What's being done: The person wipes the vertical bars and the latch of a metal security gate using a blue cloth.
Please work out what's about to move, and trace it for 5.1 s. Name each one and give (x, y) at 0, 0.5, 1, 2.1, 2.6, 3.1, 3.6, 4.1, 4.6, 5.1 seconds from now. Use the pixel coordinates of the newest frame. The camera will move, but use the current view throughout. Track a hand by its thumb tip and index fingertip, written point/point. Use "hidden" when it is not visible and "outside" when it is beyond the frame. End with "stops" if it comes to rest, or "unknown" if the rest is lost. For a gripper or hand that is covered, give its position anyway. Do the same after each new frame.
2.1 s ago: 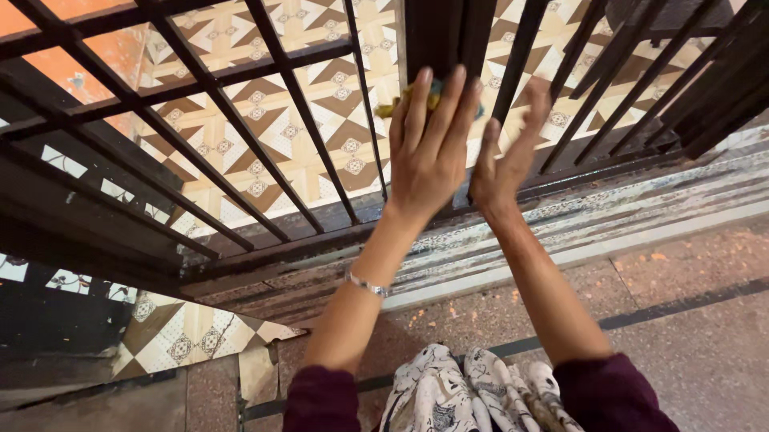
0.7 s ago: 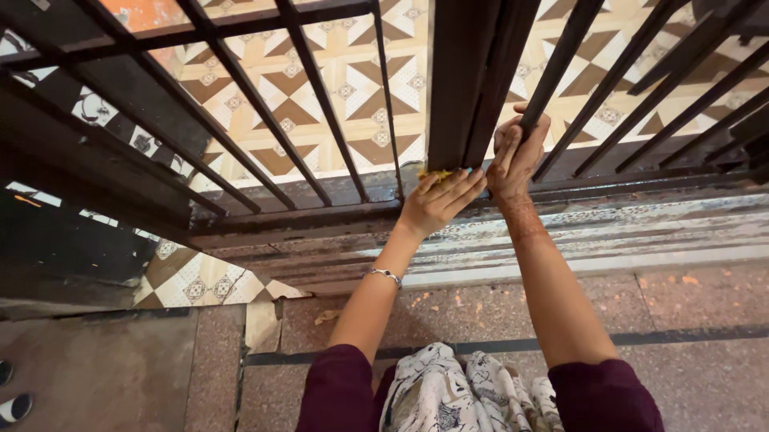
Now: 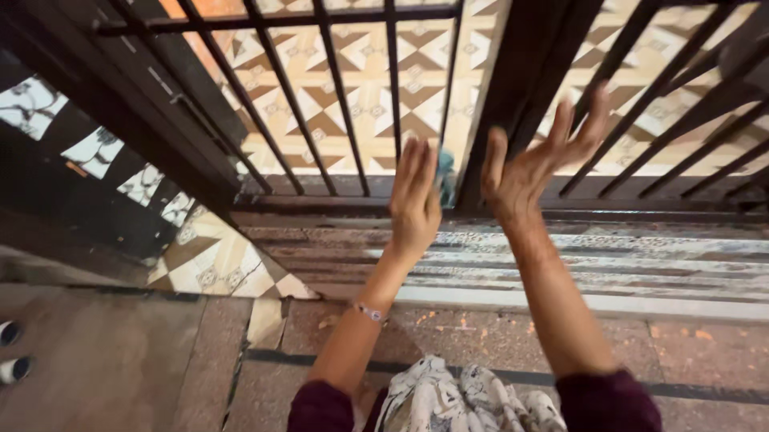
blue and yellow cloth: (443, 172) (470, 74) (456, 130) (435, 68) (429, 123) (426, 172) (378, 150) (389, 112) (392, 163) (368, 159)
left hand: (436, 173)/(434, 147) (479, 75)/(452, 36) (464, 128)/(438, 94) (449, 47)/(430, 33) (440, 112)/(433, 105) (438, 162)/(429, 157) (397, 144)/(369, 129) (394, 102)/(389, 106) (397, 157)/(391, 154) (366, 170)/(355, 141)
right hand: (499, 135)/(568, 108) (499, 101)/(516, 77) (498, 108)/(523, 74) (469, 97)/(519, 68) (483, 94)/(503, 66) (481, 97)/(492, 77) (487, 94)/(504, 71) (488, 102)/(507, 90) (490, 106)/(514, 75) (504, 98)/(562, 72)

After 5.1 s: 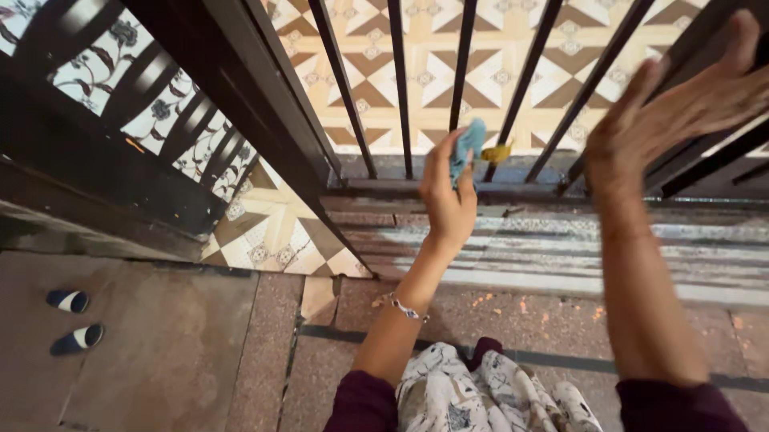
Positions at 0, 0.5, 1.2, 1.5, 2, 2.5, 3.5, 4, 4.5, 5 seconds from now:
blue and yellow cloth: (470, 149) (456, 94) (460, 159) (390, 142) (405, 98) (410, 157) (363, 127) (379, 159) (419, 202) (515, 179)
left hand: (466, 160)/(458, 129) (483, 94)/(437, 55) (465, 164)/(457, 150) (397, 139)/(387, 129) (417, 85)/(412, 87) (422, 154)/(413, 152) (375, 110)/(376, 118) (391, 158)/(369, 146) (420, 205)/(393, 180) (514, 205)/(518, 181)
right hand: (633, 70)/(727, 34) (544, 113)/(610, 96) (583, 84)/(641, 61) (513, 107)/(624, 80) (514, 118)/(631, 87) (510, 112)/(620, 84) (523, 113)/(641, 85) (511, 112)/(620, 80) (539, 131)/(570, 100) (541, 147)/(543, 129)

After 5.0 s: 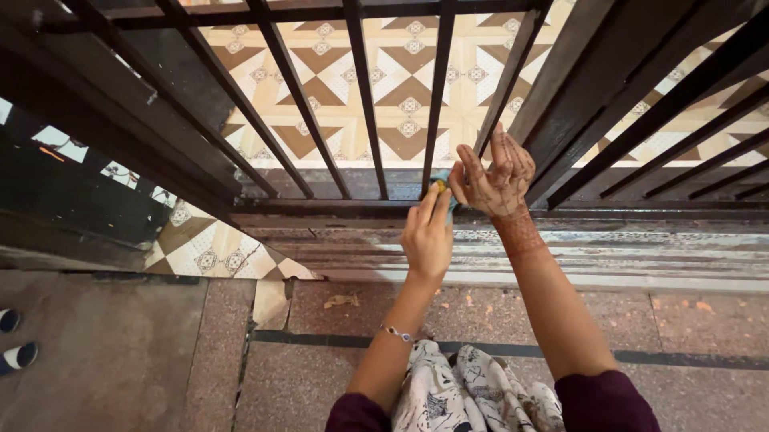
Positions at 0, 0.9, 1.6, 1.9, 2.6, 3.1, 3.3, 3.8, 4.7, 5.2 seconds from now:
blue and yellow cloth: (442, 190) (422, 201) (390, 198) (393, 205) (353, 201) (333, 215) (327, 215) (321, 210) (293, 212) (431, 233)
left hand: (443, 216)/(445, 192) (418, 206)/(422, 184) (380, 203)/(383, 181) (380, 219)/(382, 193) (346, 204)/(348, 183) (321, 223)/(319, 197) (322, 220)/(320, 194) (314, 231)/(304, 203) (301, 212)/(292, 212) (433, 246)/(440, 222)
right hand: (462, 159)/(459, 142) (432, 152)/(454, 142) (435, 153)/(455, 149) (439, 154)/(460, 150) (439, 158)/(459, 152) (419, 190)/(497, 172) (412, 203)/(499, 202) (439, 177)/(523, 160) (474, 169)/(489, 159) (455, 183)/(451, 176)

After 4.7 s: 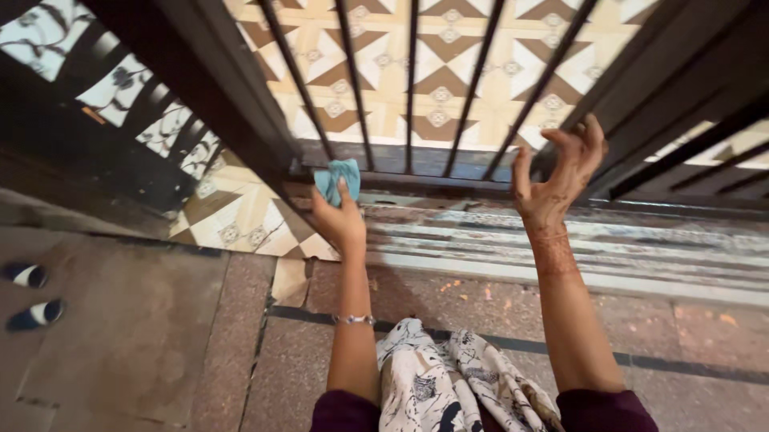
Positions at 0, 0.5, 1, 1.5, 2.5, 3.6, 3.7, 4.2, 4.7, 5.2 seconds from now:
blue and yellow cloth: (338, 181) (475, 212) (476, 199) (426, 199) (448, 172) (393, 162) (388, 161) (324, 197) (318, 167) (221, 143)
left hand: (346, 181)/(336, 181) (475, 225)/(486, 201) (491, 209)/(490, 175) (429, 210)/(431, 186) (453, 195)/(451, 172) (409, 189)/(406, 188) (400, 196)/(398, 181) (324, 212)/(316, 184) (316, 176)/(317, 161) (227, 152)/(225, 130)
right hand: (530, 148)/(548, 138) (507, 162)/(506, 153) (500, 162)/(500, 153) (508, 156)/(510, 145) (529, 166)/(535, 156) (411, 141)/(449, 141) (422, 141)/(454, 138) (432, 145)/(464, 132) (431, 152)/(461, 139) (437, 156)/(463, 134)

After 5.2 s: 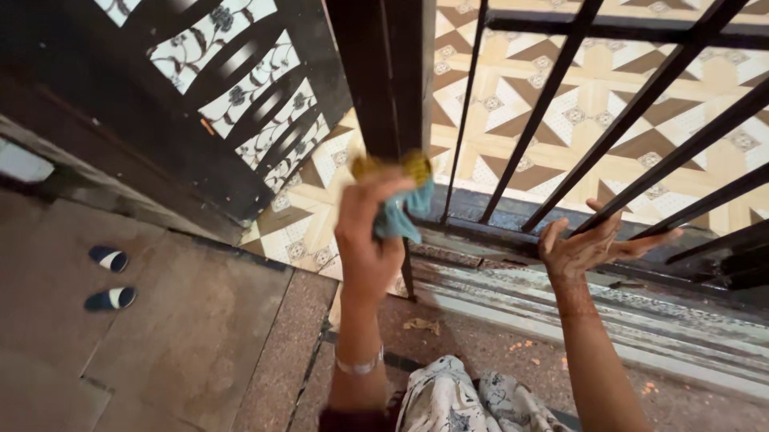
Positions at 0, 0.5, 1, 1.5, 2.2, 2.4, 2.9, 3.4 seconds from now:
blue and yellow cloth: (398, 196) (387, 159) (413, 233) (472, 245) (459, 207) (467, 204) (593, 228) (624, 239)
left hand: (396, 203)/(409, 184) (380, 168)/(396, 160) (414, 247)/(414, 231) (471, 254)/(471, 242) (437, 234)/(433, 222) (451, 239)/(445, 224) (575, 264)/(568, 246) (630, 262)/(631, 241)
right hand: (568, 221)/(617, 208) (578, 223)/(623, 218) (545, 231)/(572, 218) (478, 277)/(484, 248) (435, 240)/(437, 216) (445, 237)/(449, 209) (556, 254)/(569, 228) (574, 269)/(603, 249)

